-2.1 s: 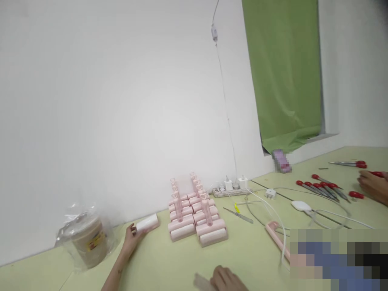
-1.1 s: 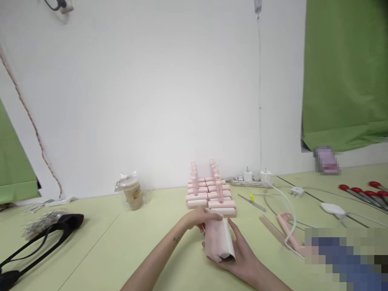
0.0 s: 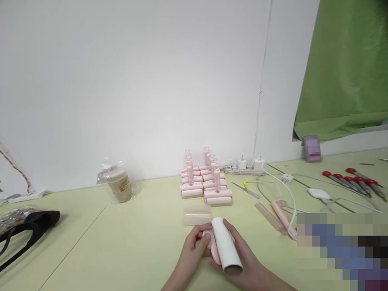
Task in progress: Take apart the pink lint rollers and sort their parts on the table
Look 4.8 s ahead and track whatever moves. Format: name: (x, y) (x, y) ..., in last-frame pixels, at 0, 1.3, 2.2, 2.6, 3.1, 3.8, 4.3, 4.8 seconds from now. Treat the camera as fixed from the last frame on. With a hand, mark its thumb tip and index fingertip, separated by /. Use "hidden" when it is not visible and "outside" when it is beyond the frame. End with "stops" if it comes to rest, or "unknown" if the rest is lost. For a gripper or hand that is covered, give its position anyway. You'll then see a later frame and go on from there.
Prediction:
white lint roll: (226, 246) (221, 261) (203, 246) (208, 255) (209, 253) (202, 255) (197, 248) (202, 254)
pink roller frame: (283, 217) (283, 217) (283, 217) (283, 217) (283, 217) (283, 217) (282, 224) (215, 267)
round pink end cap: (215, 254) hidden (224, 232) (213, 270) (207, 277) (200, 279) (197, 270) (208, 281)
left hand: (210, 233)/(213, 228) (208, 233)/(214, 232) (193, 225)/(194, 226) (200, 236)/(207, 236) (205, 234)/(208, 246) (203, 226)/(211, 238) (195, 222)/(200, 228) (195, 229)/(198, 229)
right hand: (219, 221)/(214, 232) (211, 234)/(203, 259) (228, 235)/(221, 216) (214, 262)/(198, 251) (206, 275)/(196, 270) (239, 203)/(235, 207) (274, 200)/(271, 193) (212, 234)/(209, 226)

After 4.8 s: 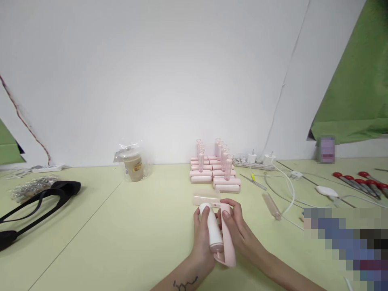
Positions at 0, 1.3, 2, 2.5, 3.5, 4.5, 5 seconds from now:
white lint roll: (212, 227) (211, 234) (212, 237) (211, 220) (224, 225) (224, 228) (228, 234)
translucent pink roller cover: (207, 199) (207, 199) (207, 199) (207, 199) (225, 235) (224, 237) (227, 239)
pink roller frame: (227, 235) (220, 244) (230, 247) (232, 218) (228, 212) (223, 215) (231, 222)
translucent pink roller handle: (272, 206) (272, 206) (272, 206) (272, 206) (272, 206) (272, 206) (257, 204)
left hand: (208, 206)/(208, 208) (215, 264)/(219, 233) (223, 257)/(224, 233) (222, 230)/(204, 193) (220, 241)/(208, 206) (220, 241)/(210, 207) (220, 241)/(221, 219)
right hand: (224, 210)/(220, 205) (228, 245)/(221, 242) (231, 246)/(228, 245) (222, 213)/(214, 207) (220, 217)/(214, 208) (220, 221)/(213, 212) (253, 194)/(249, 190)

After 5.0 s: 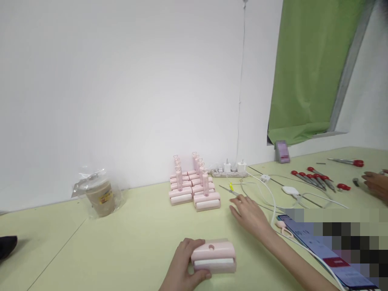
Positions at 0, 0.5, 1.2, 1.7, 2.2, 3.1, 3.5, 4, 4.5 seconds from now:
white lint roll: (214, 264) (215, 263) (217, 267) (215, 266) (216, 267) (218, 272) (218, 271) (225, 272) (225, 276)
translucent pink roller cover: (215, 268) (216, 269) (219, 272) (216, 271) (217, 273) (219, 278) (218, 276) (226, 277) (225, 283)
pink roller frame: (213, 251) (213, 250) (213, 254) (213, 252) (214, 252) (219, 259) (219, 258) (223, 258) (224, 261)
translucent pink roller handle: (234, 220) (213, 227) (213, 235) (212, 235) (213, 235) (214, 242) stops
pink heart-shaped handle cap: (283, 228) (283, 228) (283, 228) (264, 215) (250, 206) (212, 219) (212, 218) (215, 220) (211, 218)
left hand: (207, 275)/(205, 245) (209, 280)/(198, 241) (212, 283)/(202, 246) (206, 279)/(201, 246) (206, 281)/(191, 232) (202, 228)/(218, 240) (196, 214)/(221, 219) (212, 217)/(215, 232) (200, 219)/(215, 241)
right hand: (233, 207)/(229, 203) (212, 227)/(208, 210) (212, 247)/(213, 239) (267, 215)/(262, 216) (247, 205)/(246, 208) (212, 222)/(204, 220) (212, 227)/(207, 222) (211, 228)/(211, 232) (204, 221)/(202, 225)

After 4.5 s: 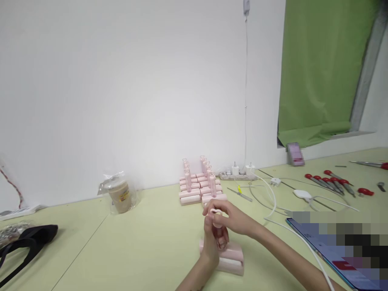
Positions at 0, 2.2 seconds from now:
white lint roll: (229, 264) (192, 211)
translucent pink roller cover: (229, 270) (192, 215)
pink roller frame: (229, 252) (193, 205)
translucent pink roller handle: (220, 234) (186, 192)
pink heart-shaped handle cap: (216, 213) (184, 182)
left hand: (207, 215)/(221, 236) (193, 190)/(181, 184)
right hand: (210, 216)/(209, 221) (225, 232)/(219, 225)

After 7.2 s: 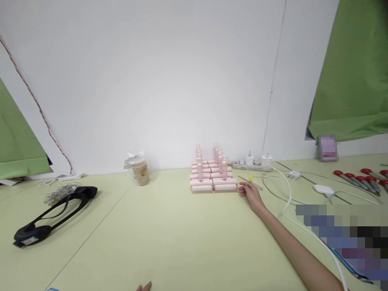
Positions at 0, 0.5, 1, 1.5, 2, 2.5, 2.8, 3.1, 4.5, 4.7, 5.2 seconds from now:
white lint roll: (202, 188) (202, 188) (202, 188) (200, 188) (217, 219) (208, 209) (202, 217) (207, 231) (202, 230) (198, 233) (199, 236)
translucent pink roller cover: (202, 192) (202, 192) (202, 192) (200, 191) (217, 223) (205, 204) (213, 205) stops
pink roller frame: (201, 183) (201, 183) (201, 183) (200, 182) (216, 211) (208, 219) (209, 222) (212, 238) (210, 226) stops
translucent pink roller handle: (200, 172) (200, 172) (200, 172) (199, 173) (220, 201) (220, 218) (221, 232) (215, 246) hidden hidden hidden
pink heart-shaped handle cap: (199, 161) (199, 161) (199, 161) (199, 164) (221, 191) hidden hidden hidden hidden hidden (254, 245)
thin metal pry tool: (252, 183) (252, 183) (252, 183) (252, 183) (252, 183) (252, 183) (252, 183) (252, 183) (221, 222) (212, 222) (211, 226)
right hand: (241, 181)/(241, 179) (227, 164)/(227, 161) (226, 159)/(227, 155) (225, 200)/(220, 192) (216, 210)/(216, 210) (218, 239)/(211, 225) (242, 192)/(233, 184) (250, 184)/(253, 185) (222, 228)/(208, 220) (213, 235)/(205, 235) (208, 235)/(209, 243)

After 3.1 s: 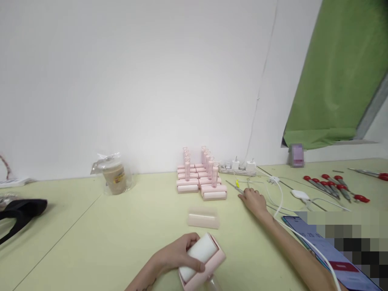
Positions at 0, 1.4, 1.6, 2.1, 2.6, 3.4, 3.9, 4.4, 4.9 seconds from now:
white lint roll: (198, 256) (193, 256) (188, 262) (188, 263) (174, 241) (188, 220) (208, 191) (195, 194) (199, 196)
pink roller frame: (207, 270) (206, 256) (205, 260) (206, 259) (215, 253) stops
translucent pink roller handle: (213, 285) hidden hidden hidden hidden (234, 267) stops
pink heart-shaped handle cap: hidden hidden hidden (254, 271) (257, 275) (262, 282) stops
thin metal pry tool: (235, 188) (220, 249) (206, 246) (204, 249) (211, 258) (237, 218) (222, 185) hidden hidden
left hand: (201, 272)/(202, 250) (205, 246)/(202, 232) (202, 251)/(196, 239) (197, 245)/(189, 238) (187, 224)/(178, 225) (206, 202)/(198, 211) (214, 195)/(211, 186) (203, 187)/(195, 181) (209, 193)/(202, 185)
right hand: (238, 191)/(241, 192) (220, 254)/(204, 247) (208, 265)/(199, 266) (201, 264)/(202, 273) (207, 251)/(204, 263) (232, 210)/(222, 211) (216, 177)/(215, 179) (212, 209)/(210, 212) (212, 185)/(206, 173)

